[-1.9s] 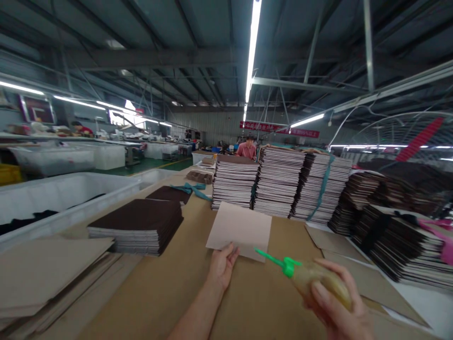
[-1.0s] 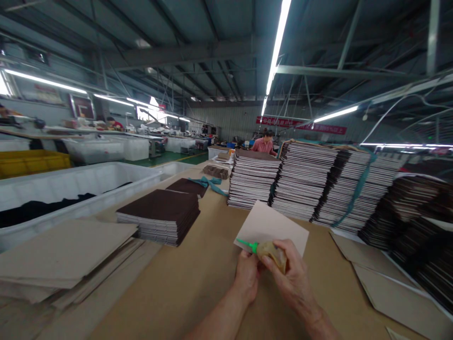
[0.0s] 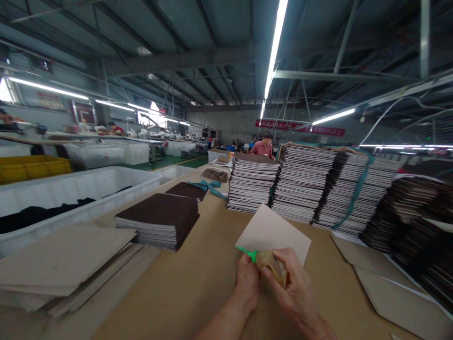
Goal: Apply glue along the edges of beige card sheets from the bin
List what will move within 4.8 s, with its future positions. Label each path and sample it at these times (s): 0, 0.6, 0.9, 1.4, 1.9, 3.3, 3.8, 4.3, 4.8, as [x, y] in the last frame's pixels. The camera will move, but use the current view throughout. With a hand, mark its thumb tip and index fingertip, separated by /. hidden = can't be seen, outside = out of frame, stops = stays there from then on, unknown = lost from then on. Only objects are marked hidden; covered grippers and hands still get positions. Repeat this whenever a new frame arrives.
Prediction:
glue bottle with green nozzle: [270, 265] [273, 263] [274, 262] [289, 255] [293, 256] [311, 236] [306, 235] [311, 233] [318, 235]
right hand: [270, 267]/[273, 256] [273, 268]/[275, 254] [273, 266]/[277, 253] [285, 259]/[291, 247] [292, 257]/[297, 246] [307, 237]/[314, 227] [305, 236]/[310, 225] [308, 235]/[314, 225] [315, 238]/[321, 228]

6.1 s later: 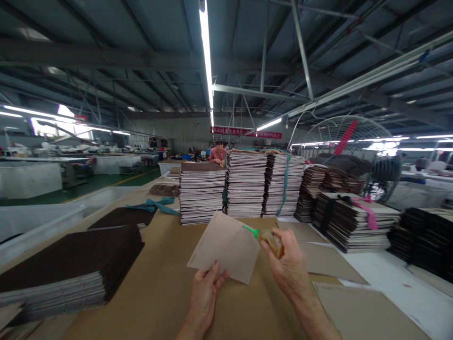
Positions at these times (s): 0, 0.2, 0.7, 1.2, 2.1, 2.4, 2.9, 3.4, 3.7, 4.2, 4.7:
glue bottle with green nozzle: [270, 241] [272, 241] [282, 246] [282, 247] [286, 253] [287, 253] [286, 263] [284, 265] [284, 270] [282, 293] [280, 283]
left hand: [220, 263]/[216, 259] [219, 263]/[215, 257] [217, 263]/[214, 259] [217, 263]/[214, 257] [215, 263]/[210, 260] [214, 263]/[211, 260] [214, 262]/[210, 258] [213, 263]/[210, 260] stops
right hand: [267, 242]/[271, 233] [268, 242]/[273, 234] [276, 245]/[281, 238] [279, 248]/[283, 240] [282, 254]/[287, 247] [282, 256]/[287, 247] [280, 262]/[284, 254] [279, 265]/[284, 257] [280, 272]/[283, 262] [277, 292]/[278, 280] [278, 289]/[280, 277]

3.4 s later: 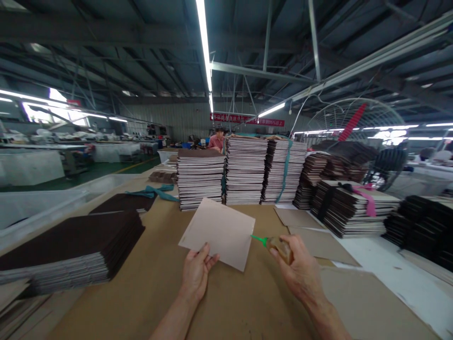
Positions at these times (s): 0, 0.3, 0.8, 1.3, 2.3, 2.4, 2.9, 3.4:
glue bottle with green nozzle: [280, 248] [279, 253] [276, 274] [275, 264] [274, 272] [273, 270] [274, 279] [272, 279]
right hand: [275, 248]/[280, 241] [275, 254]/[279, 246] [272, 272]/[273, 261] [272, 270]/[275, 259] [271, 274]/[272, 263] [270, 275]/[271, 264] [270, 282]/[270, 271] [269, 282]/[270, 271]

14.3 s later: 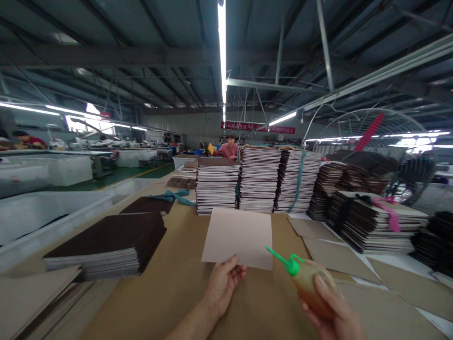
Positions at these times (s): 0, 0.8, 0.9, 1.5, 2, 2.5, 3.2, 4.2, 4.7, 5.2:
glue bottle with green nozzle: [313, 285] [236, 255] [235, 259] [234, 262] [237, 262] [237, 258] [234, 265] [241, 253] [241, 253] [259, 223]
beige card sheet: [239, 238] [237, 239] [237, 239] [238, 240] [238, 240] [238, 240] [237, 241] [241, 241] [238, 240] [241, 247]
left hand: [238, 257]/[237, 259] [235, 259]/[241, 262] [236, 260]/[241, 264] [235, 261]/[241, 263] [237, 260]/[240, 267] [236, 259]/[242, 266] [234, 264]/[240, 266] [238, 261]/[243, 265] [238, 259]/[243, 268] [240, 260]/[243, 264]
right hand: [316, 279]/[311, 267] [235, 258]/[238, 245] [232, 263]/[235, 251] [232, 269]/[233, 256] [234, 268]/[235, 255] [235, 260]/[237, 248] [232, 270]/[231, 258] [241, 253]/[242, 241] [240, 255]/[240, 245] [253, 223]/[261, 213]

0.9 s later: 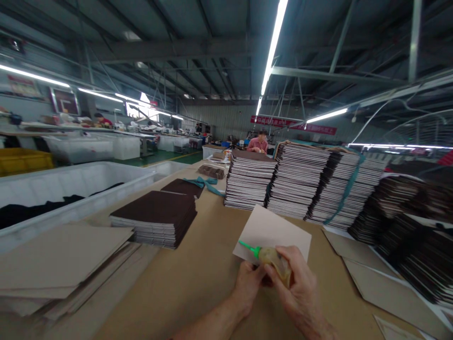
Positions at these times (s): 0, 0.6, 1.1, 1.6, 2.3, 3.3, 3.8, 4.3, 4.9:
glue bottle with green nozzle: [274, 263] [274, 267] [278, 268] [278, 263] [274, 271] [285, 260] [284, 260] [308, 232] [309, 237]
beige card sheet: [273, 241] [274, 243] [274, 242] [273, 242] [275, 244] [275, 243] [272, 242] [274, 250] [274, 249]
right hand: [271, 266]/[275, 254] [271, 273]/[273, 261] [273, 273]/[275, 259] [275, 265]/[278, 253] [272, 276]/[271, 261] [285, 260]/[287, 247] [282, 262]/[283, 250] [302, 231]/[312, 221] [303, 239]/[309, 227]

